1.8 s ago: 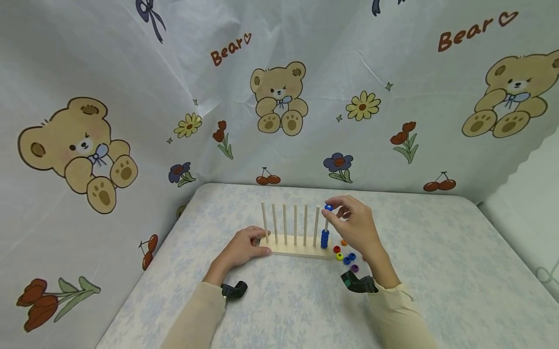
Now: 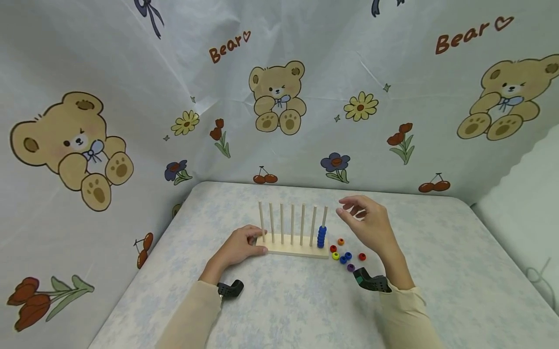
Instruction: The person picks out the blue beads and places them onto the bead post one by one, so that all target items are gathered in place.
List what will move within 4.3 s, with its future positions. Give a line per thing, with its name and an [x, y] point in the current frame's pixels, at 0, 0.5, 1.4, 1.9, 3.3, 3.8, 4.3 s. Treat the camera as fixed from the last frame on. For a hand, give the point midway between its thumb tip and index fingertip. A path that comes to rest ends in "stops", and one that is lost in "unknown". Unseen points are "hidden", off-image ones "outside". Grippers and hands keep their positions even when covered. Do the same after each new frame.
right hand: [343, 207] [350, 216] [352, 237] [352, 246] [350, 258] stops

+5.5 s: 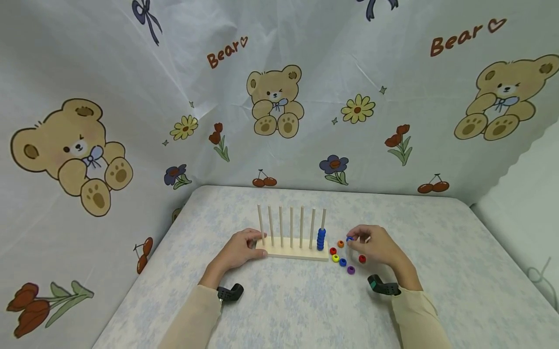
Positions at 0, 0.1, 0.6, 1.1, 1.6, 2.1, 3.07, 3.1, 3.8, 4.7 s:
blue bead: [350, 238] [350, 235] [353, 223] [351, 214] [349, 208] [343, 207] [335, 203] [334, 203] [329, 205] [324, 208]
right hand: [352, 242] [352, 240] [356, 225] [355, 215] [353, 210] [347, 210] [338, 205] [337, 204] [332, 207] [327, 209]

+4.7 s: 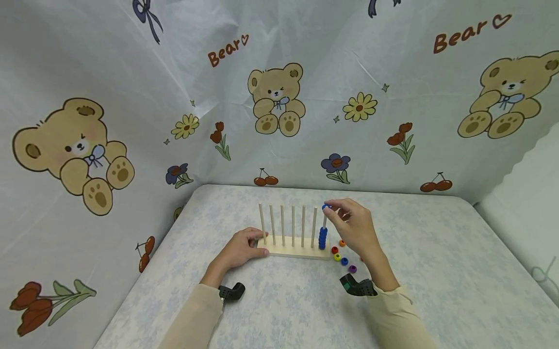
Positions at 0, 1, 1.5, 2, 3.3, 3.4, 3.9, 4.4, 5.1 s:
blue bead: [326, 207] [324, 226] stops
right hand: [329, 208] [334, 208] [339, 208] [342, 215] [354, 234] [354, 235] [351, 251] [350, 257] [348, 263]

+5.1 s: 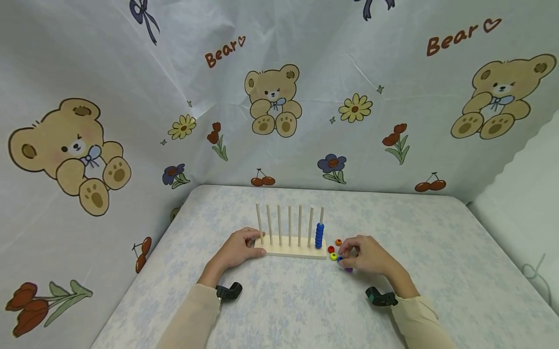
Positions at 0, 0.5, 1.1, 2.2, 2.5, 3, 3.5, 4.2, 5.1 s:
blue bead: [340, 259] [340, 259] [340, 258] [339, 259] [339, 259] [339, 259] [340, 257] [342, 251] [346, 236]
right hand: [344, 262] [343, 264] [343, 263] [343, 264] [343, 263] [343, 263] [344, 262] [346, 256] [349, 239]

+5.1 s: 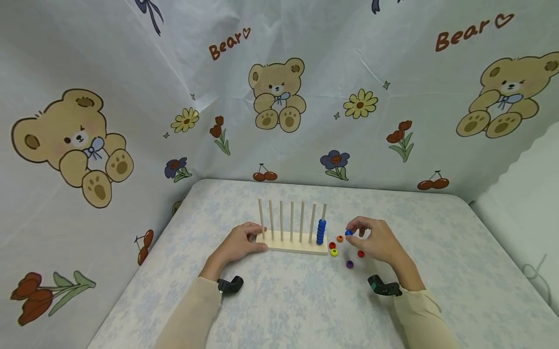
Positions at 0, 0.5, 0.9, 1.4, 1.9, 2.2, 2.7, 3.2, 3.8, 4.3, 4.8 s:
blue bead: [348, 233] [351, 225] [350, 217] [346, 207] [339, 202] [334, 201] [329, 201] [326, 202] [326, 204] [323, 217] [323, 217]
right hand: [351, 236] [353, 227] [352, 219] [349, 208] [342, 201] [336, 201] [332, 201] [329, 202] [328, 204] [329, 205] [335, 209]

